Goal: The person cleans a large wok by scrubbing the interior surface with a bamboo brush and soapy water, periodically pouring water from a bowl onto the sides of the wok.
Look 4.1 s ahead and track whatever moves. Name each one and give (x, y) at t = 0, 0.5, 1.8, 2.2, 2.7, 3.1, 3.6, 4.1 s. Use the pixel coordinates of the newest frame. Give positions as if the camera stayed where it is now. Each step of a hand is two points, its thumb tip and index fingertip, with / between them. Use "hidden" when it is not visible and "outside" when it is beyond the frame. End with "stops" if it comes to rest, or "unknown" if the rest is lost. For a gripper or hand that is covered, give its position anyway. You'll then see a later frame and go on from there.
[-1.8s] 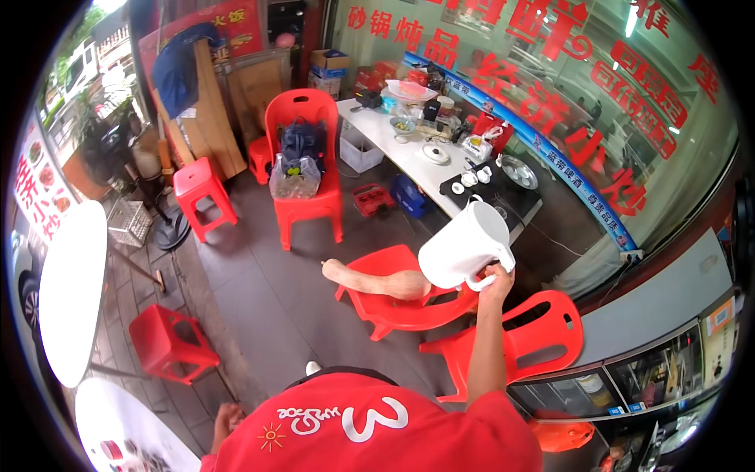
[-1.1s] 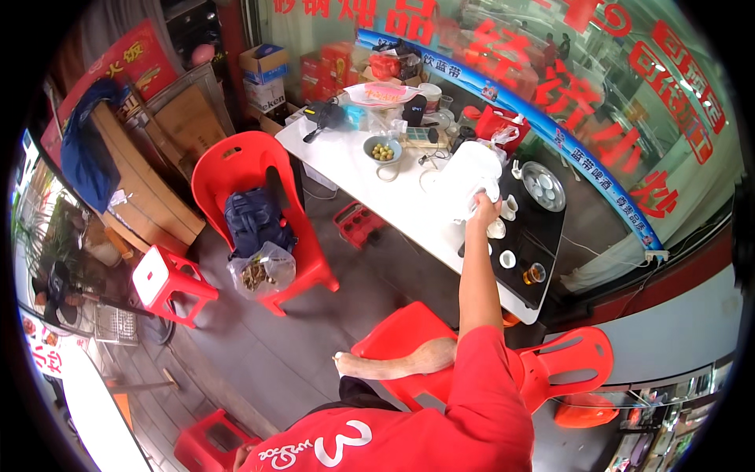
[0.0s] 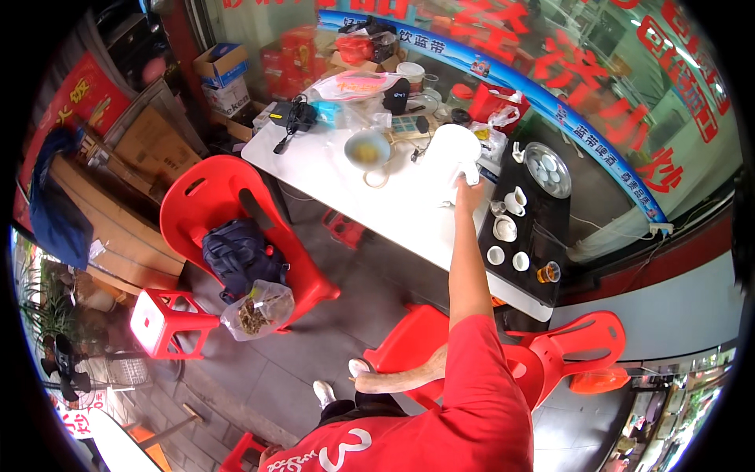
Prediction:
left hand: (280, 440)/(282, 439) (266, 398)/(267, 393) outside unknown
right hand: (459, 177)/(470, 178) (430, 356)/(431, 354) outside outside outside outside outside outside

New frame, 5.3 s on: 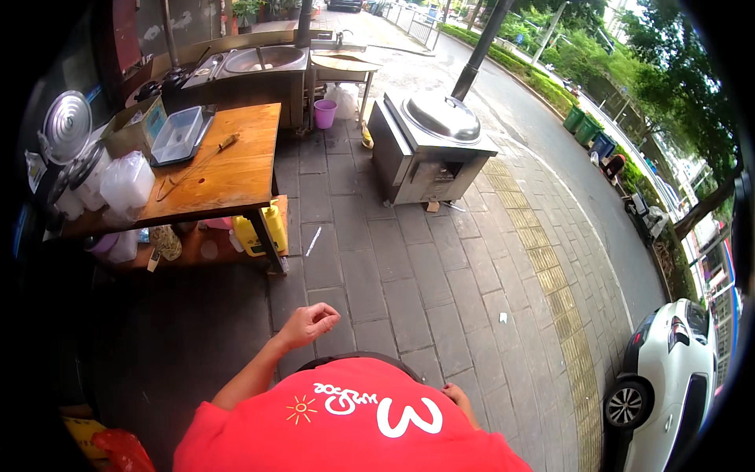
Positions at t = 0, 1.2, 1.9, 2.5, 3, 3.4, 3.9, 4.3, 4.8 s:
round wooden lid: (343, 61) (343, 61) (343, 61) (343, 61) (348, 64) (349, 64) (372, 73) (379, 81) (377, 86)
left hand: (336, 318)/(336, 318) (330, 116)/(329, 120) (299, 81)/(299, 82) (290, 77)/(290, 78) (292, 77)/(292, 78) (292, 72)/(292, 73) (293, 69)/(292, 70) stops
right hand: (440, 392)/(441, 391) (408, 194)/(409, 195) (364, 121)/(365, 122) (361, 85)/(361, 84) (355, 67)/(356, 65) (355, 69)/(355, 68) (382, 80)/(383, 79) (391, 88)/(394, 88) (391, 91)/(394, 90)

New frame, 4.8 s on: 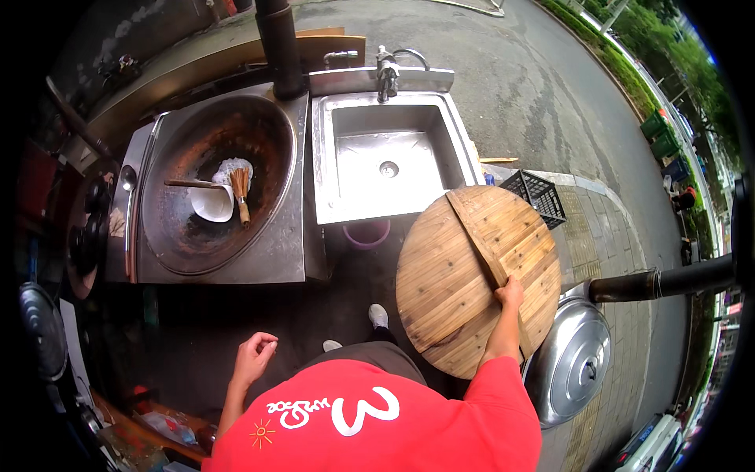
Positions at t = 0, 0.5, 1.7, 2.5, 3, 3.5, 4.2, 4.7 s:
round wooden lid: (478, 281) (467, 283) (344, 204) stops
white scoop with wooden handle: (211, 201) (211, 201) (215, 202) (218, 182) (214, 182) (216, 186) (216, 191) (227, 182)
bamboo wok brush: (241, 192) (241, 192) (246, 187) (227, 189) (217, 200) (230, 176) (229, 185) (225, 191)
left hand: (274, 345)/(274, 342) (253, 366)/(252, 362) (195, 200)/(193, 200) (206, 189)/(202, 199) (197, 200)/(199, 207) (198, 193)/(195, 200) (199, 199)/(196, 201) (197, 200)/(195, 206)
right hand: (502, 291)/(508, 281) (482, 249)/(489, 235) (257, 222)/(262, 203) (242, 212)/(235, 200) (237, 213)/(230, 203) (244, 198)/(239, 187) (245, 205)/(240, 191) (238, 212)/(234, 201)

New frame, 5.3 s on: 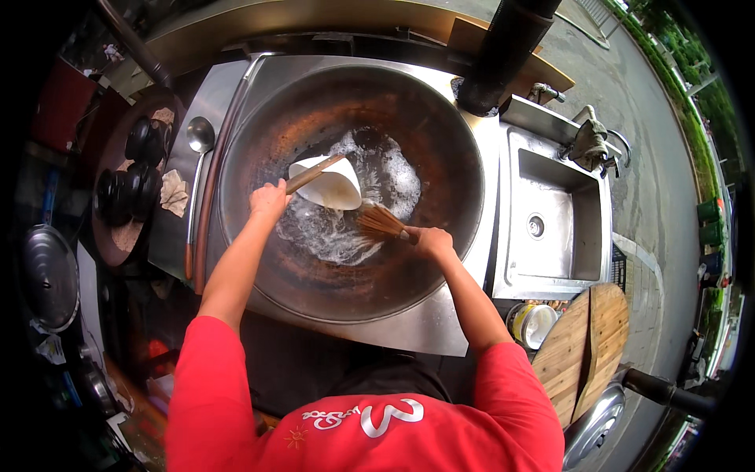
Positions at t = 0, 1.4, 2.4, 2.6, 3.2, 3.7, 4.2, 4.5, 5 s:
white scoop with wooden handle: (323, 181) (323, 184) (308, 200) (296, 211) (274, 209) (216, 176) (251, 162) (256, 149) (193, 167)
bamboo wok brush: (383, 224) (364, 194) (366, 199) (365, 208) (402, 221) (343, 170) (281, 244) (310, 250) (366, 262)
left hand: (291, 199)/(282, 183) (278, 227)/(275, 205) (271, 253)/(259, 248) (254, 272)/(247, 255) (244, 311)/(245, 302) (224, 296)/(224, 284) (260, 277)/(269, 268) (254, 269)/(259, 255) (203, 282)/(195, 267)
right hand: (414, 244)/(405, 223) (384, 243)/(380, 217) (377, 238)/(378, 211) (393, 240)/(383, 217) (435, 248)/(417, 226) (371, 191)/(357, 174) (331, 273)/(309, 247) (359, 181)/(352, 164) (406, 282)/(379, 261)

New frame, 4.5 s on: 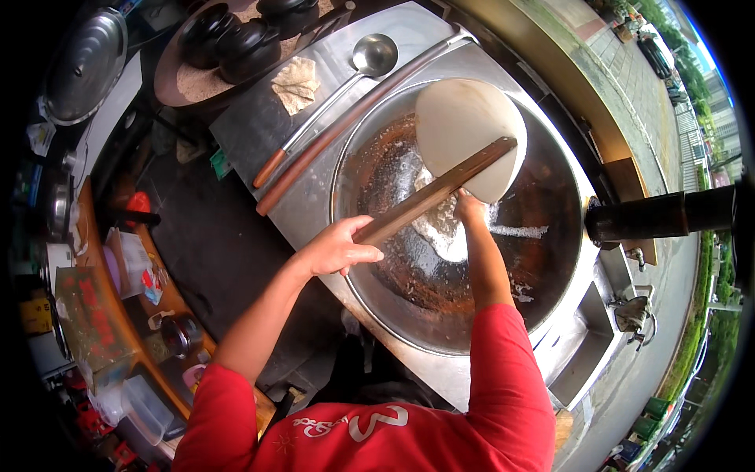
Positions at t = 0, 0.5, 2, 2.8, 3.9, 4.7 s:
white scoop with wooden handle: (467, 144) (383, 96) (391, 141) (343, 166) (340, 168) (333, 166)
bamboo wok brush: (396, 248) (441, 291) (455, 265) (374, 242) (388, 242) (502, 245)
left hand: (381, 257)/(382, 240) (301, 230)/(290, 200) (322, 232)/(307, 210) (306, 256)/(287, 239) stops
right hand: (461, 208)/(462, 188) (470, 330)/(451, 296) (459, 319)/(471, 286) (404, 303)/(395, 258) (411, 302)/(402, 263) (492, 289)/(497, 259)

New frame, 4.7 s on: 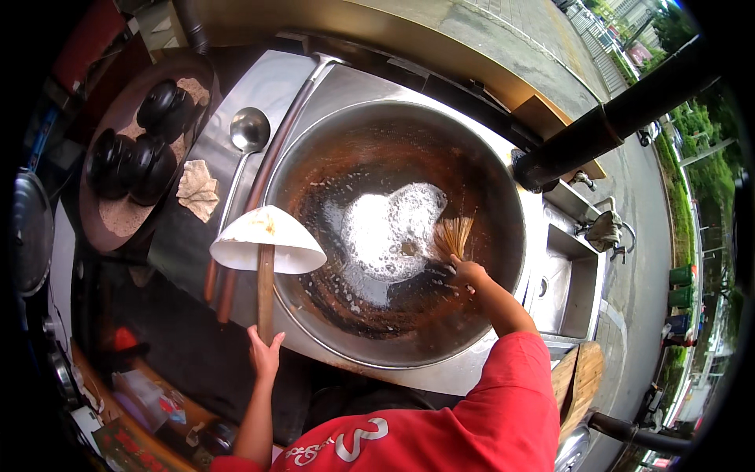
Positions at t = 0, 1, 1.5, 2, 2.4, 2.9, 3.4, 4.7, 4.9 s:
white scoop with wooden handle: (268, 243) (265, 244) (264, 234) (259, 230) (261, 228) (258, 234) (266, 228) (255, 232) (250, 235)
bamboo wok brush: (453, 240) (455, 197) (374, 296) (477, 255) (486, 256) (451, 291) (471, 290) (485, 220) (479, 218)
left hand: (282, 335)/(258, 326) (279, 335)/(256, 329) (279, 328)/(254, 322) (275, 324)/(250, 318) (275, 320)/(248, 313) (274, 324)/(247, 317) (280, 320)/(251, 311) (273, 326)/(249, 318) (272, 329)/(247, 321)
right hand: (460, 283)/(454, 254) (455, 241)/(454, 211) (401, 341)/(380, 309) (502, 300)/(479, 278) (505, 293)/(491, 274) (494, 310)/(468, 290) (508, 304)/(484, 287) (502, 261)/(488, 234) (509, 242)/(491, 223)

